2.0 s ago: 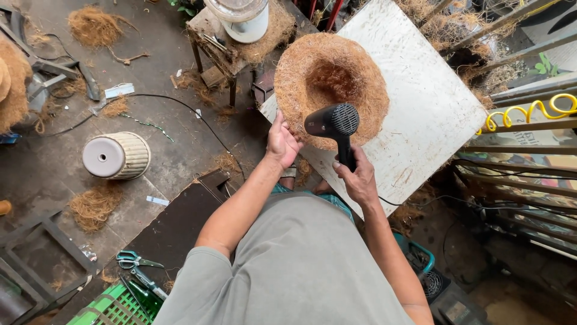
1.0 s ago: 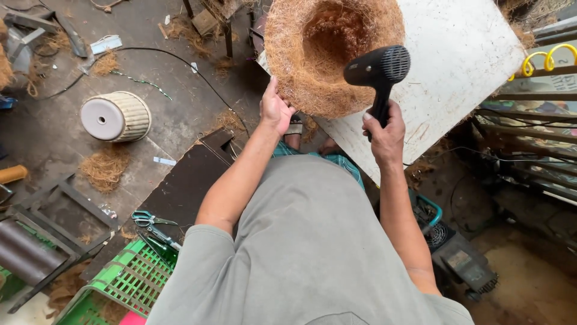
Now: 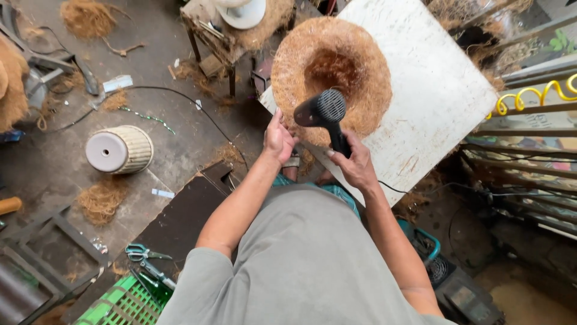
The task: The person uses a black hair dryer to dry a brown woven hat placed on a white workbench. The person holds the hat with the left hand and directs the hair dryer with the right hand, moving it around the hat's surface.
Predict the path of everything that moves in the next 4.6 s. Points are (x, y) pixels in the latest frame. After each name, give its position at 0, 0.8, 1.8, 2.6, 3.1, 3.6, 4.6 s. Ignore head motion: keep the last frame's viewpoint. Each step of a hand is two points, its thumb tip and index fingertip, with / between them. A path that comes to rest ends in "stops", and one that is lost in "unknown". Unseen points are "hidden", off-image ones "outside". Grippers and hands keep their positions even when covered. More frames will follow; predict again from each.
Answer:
brown woven fiber hat: (331, 79) (331, 81) (331, 87) (329, 89) (329, 91) (332, 99) (328, 101)
black hair dryer: (324, 113) (329, 103) (378, 70) (343, 78) (384, 92) (352, 121) (340, 128)
left hand: (279, 108)/(291, 114) (277, 106)/(289, 107) (277, 111)/(290, 113) (277, 112)/(292, 114) (274, 112)/(287, 112) (265, 118)/(290, 119) (284, 129)/(291, 124)
right hand: (329, 148)/(333, 137) (332, 143)/(338, 128) (361, 109)/(369, 101) (344, 121)/(349, 107) (375, 129)/(384, 119) (350, 158)/(356, 147) (339, 167)/(345, 152)

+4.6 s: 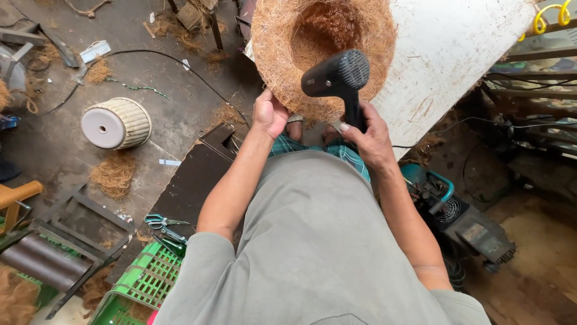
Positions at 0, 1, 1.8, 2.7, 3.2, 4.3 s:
black hair dryer: (338, 78) (372, 37) (353, 46) (398, 32) (378, 78) (327, 39)
left hand: (276, 84)/(284, 78) (254, 78)/(271, 72) (245, 89)/(267, 82) (246, 83)/(271, 78) (245, 78)/(271, 72) (253, 85)/(271, 82)
right hand: (340, 125)/(346, 106) (357, 85)/(365, 78) (352, 90)/(359, 77) (384, 80)/(396, 65) (376, 123)/(385, 106) (328, 88)/(334, 70)

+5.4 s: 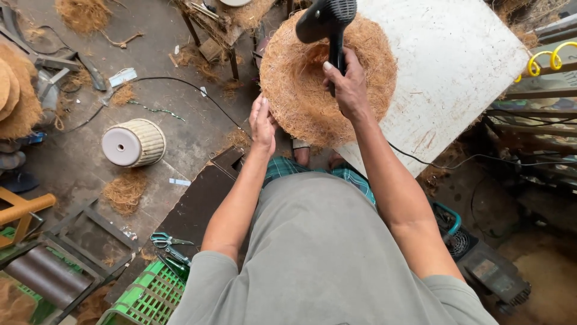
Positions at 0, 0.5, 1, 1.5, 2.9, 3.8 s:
brown woven fiber hat: (325, 79) (325, 80) (325, 81) (331, 77) (329, 77) (342, 83)
black hair dryer: (327, 20) (331, 21) (319, 33) (301, 67) (381, 138) (358, 103)
left hand: (267, 101)/(265, 91) (258, 95)/(270, 88) (257, 94)/(263, 91) (248, 90)/(272, 82) (265, 90)/(274, 84) (282, 96)/(289, 90)
right hand: (327, 65)/(331, 52) (330, 62)/(335, 52) (322, 74)/(325, 64) (316, 107)/(314, 93) (384, 176)/(388, 159) (360, 144)/(363, 127)

